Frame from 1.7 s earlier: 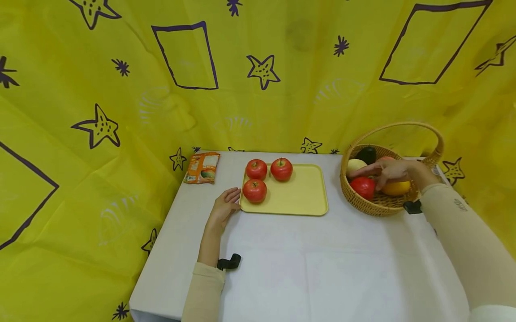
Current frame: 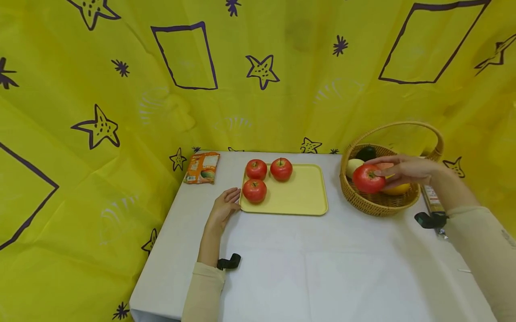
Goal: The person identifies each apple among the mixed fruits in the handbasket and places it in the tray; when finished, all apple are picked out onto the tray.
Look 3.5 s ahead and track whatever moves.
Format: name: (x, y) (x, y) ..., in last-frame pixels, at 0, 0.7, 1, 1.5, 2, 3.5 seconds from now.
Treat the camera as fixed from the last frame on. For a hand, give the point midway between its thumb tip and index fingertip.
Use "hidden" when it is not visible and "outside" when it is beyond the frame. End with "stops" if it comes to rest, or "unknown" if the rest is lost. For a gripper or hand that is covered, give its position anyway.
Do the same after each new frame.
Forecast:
red apple: (368, 179) (353, 180) (341, 180) (319, 181) (302, 182) (283, 188)
right hand: (376, 172) (361, 172) (349, 173) (326, 174) (308, 173) (289, 184)

